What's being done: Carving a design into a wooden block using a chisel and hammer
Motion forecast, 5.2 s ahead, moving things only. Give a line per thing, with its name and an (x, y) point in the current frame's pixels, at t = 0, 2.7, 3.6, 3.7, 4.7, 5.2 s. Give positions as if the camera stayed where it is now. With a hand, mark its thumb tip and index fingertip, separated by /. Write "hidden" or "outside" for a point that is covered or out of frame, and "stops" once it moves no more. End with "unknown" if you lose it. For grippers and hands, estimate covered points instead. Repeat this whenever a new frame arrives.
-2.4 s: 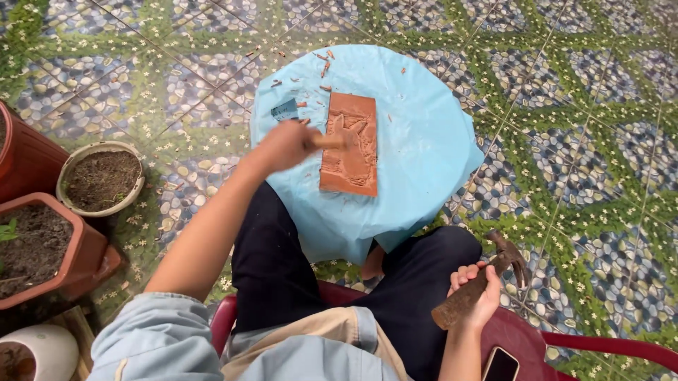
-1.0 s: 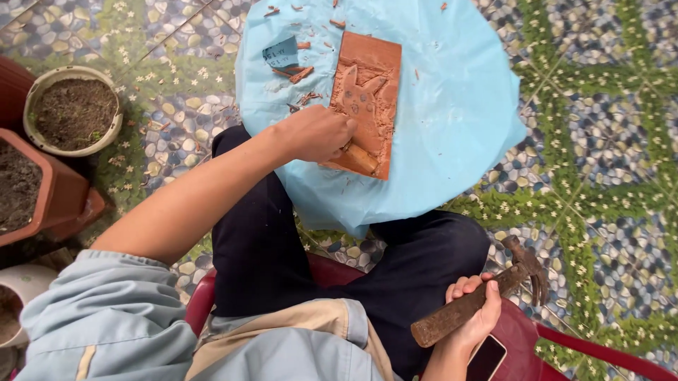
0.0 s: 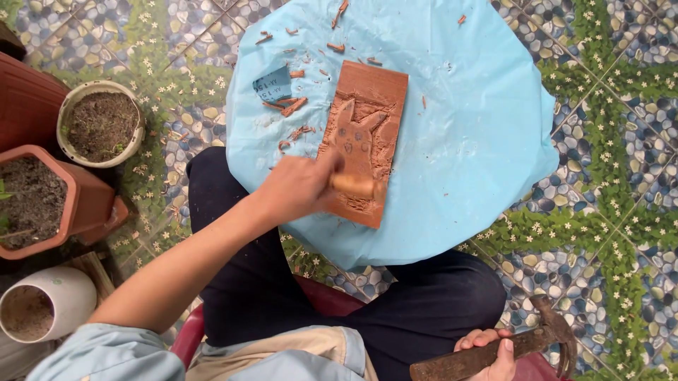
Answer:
claw hammer with dark handle: (502, 350) (532, 344) (517, 348) (516, 349) (511, 350) (509, 350)
left hand: (330, 182)/(333, 170) (330, 184)/(320, 186) (329, 180)/(329, 184) stops

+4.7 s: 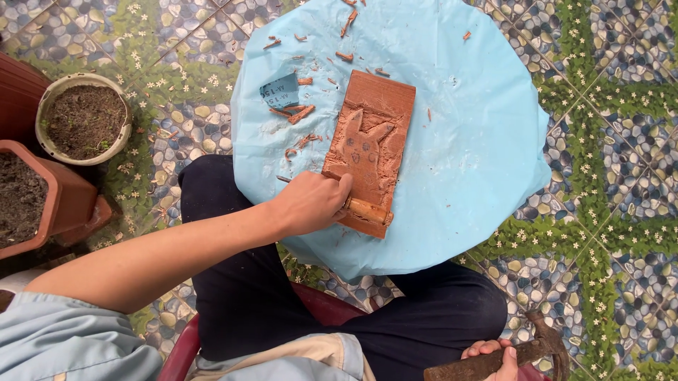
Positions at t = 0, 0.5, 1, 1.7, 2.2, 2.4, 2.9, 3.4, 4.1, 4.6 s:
wooden-handled chisel: (337, 200) (338, 202) (308, 132) (326, 188) (322, 189) (321, 187) (327, 184) (332, 190) stops
claw hammer with dark handle: (506, 358) (505, 359) (508, 359) (482, 357) (487, 361) (487, 359) (489, 360) (491, 359) stops
left hand: (343, 205)/(335, 193) (342, 203)/(336, 195) (316, 141)/(305, 146) (329, 204)/(328, 189) (334, 199)/(324, 184) (337, 199)/(323, 187) (332, 198)/(318, 197) (335, 202)/(320, 199) (331, 201)/(318, 194) (339, 202)/(321, 190)

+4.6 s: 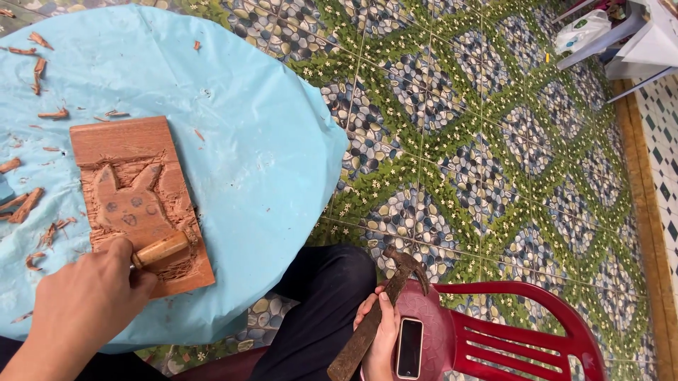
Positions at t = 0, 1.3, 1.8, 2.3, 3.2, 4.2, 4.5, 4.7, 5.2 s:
wooden-handled chisel: (131, 262) (162, 261) (190, 251) (179, 253) (166, 254) (167, 250) (175, 247) (171, 250) (167, 247)
claw hammer with dark handle: (378, 308) hidden hidden (396, 295) (384, 300) (383, 298) (342, 277) (306, 271) (285, 274)
left hand: (145, 273)/(117, 272) (213, 264)/(168, 269) (229, 255)/(197, 253) (214, 256)/(193, 244) (202, 258)/(183, 253) (212, 252)/(175, 251) (221, 249)/(185, 247) (217, 251)/(184, 250) (216, 243)/(181, 251)

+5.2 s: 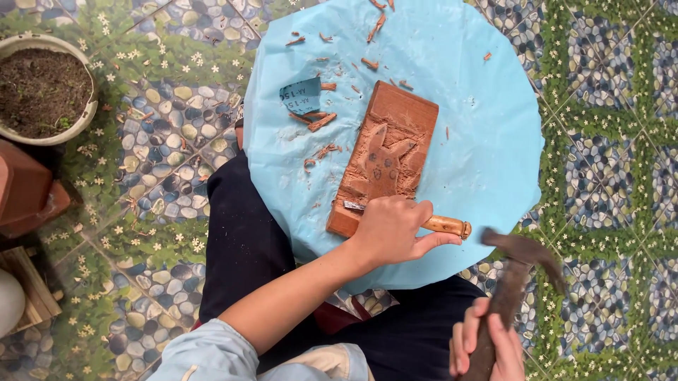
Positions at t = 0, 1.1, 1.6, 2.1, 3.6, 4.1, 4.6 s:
wooden-handled chisel: (408, 217) (402, 215) (394, 216) (391, 213) (391, 208) (398, 215) (395, 213)
claw hammer with dark handle: (501, 307) (517, 318) (505, 324) (528, 339) (478, 296) (498, 317) (496, 298)
left hand: (457, 242)/(413, 225) (454, 237)/(406, 223) (421, 205)/(408, 218) (418, 201)/(401, 215) (428, 196)/(403, 216) (436, 206)/(406, 222) (427, 196)/(405, 217)
right hand: (498, 316)/(480, 313) (512, 308)/(494, 307) (504, 317)/(485, 310) (520, 325)/(508, 315) (461, 320)/(450, 308) (478, 326)/(467, 314) (484, 318)/(472, 311)

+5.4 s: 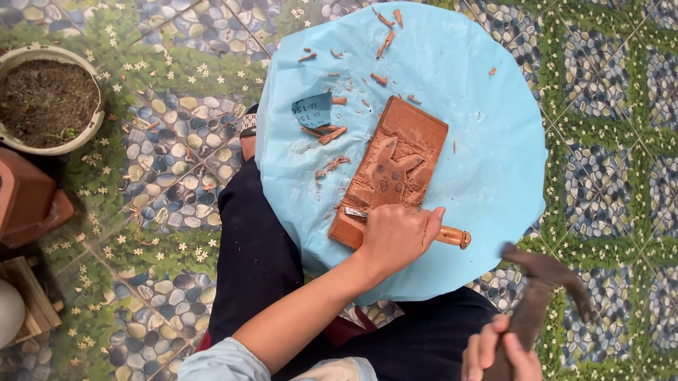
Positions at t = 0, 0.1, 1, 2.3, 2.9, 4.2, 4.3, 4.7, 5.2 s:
claw hammer with dark handle: (523, 324) (537, 335) (537, 330) (527, 318) (541, 319) (514, 318) (531, 330) (513, 330) (531, 336)
right hand: (506, 337)/(492, 329) (517, 333)/(503, 323) (518, 336)/(502, 329) (513, 322)/(498, 315) (525, 336)/(506, 327) (504, 334)/(487, 329) (512, 334)/(495, 327) (499, 337)/(481, 329) (517, 341)/(498, 329)

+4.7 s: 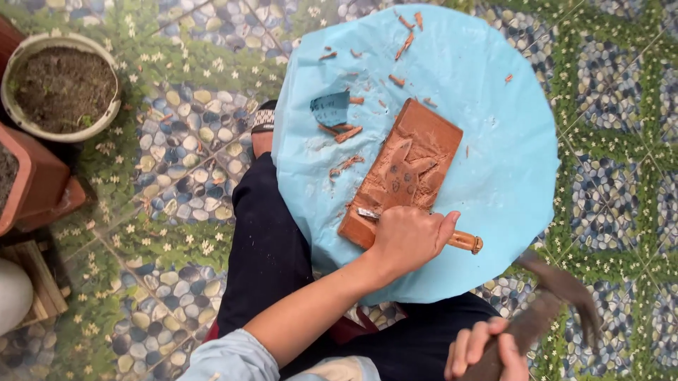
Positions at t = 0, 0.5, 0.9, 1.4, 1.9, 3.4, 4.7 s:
wooden-handled chisel: (420, 229) (418, 225) (412, 220) (418, 226) (424, 233) (418, 226) (399, 220)
claw hammer with dark handle: (521, 333) (540, 339) (531, 341) (515, 328) (532, 337) (530, 337) (497, 346)
left hand: (456, 215)/(430, 235) (453, 213)/(427, 234) (448, 208)/(425, 230) (453, 213)/(428, 234) (460, 223)/(433, 239) (454, 211)/(430, 233) (428, 201)/(400, 222)
right hand: (508, 339)/(489, 331) (526, 344)/(507, 331) (519, 333)/(504, 327) (497, 340)/(484, 331) (511, 336)/(497, 327) (512, 346)/(494, 334) (485, 335)/(476, 329)

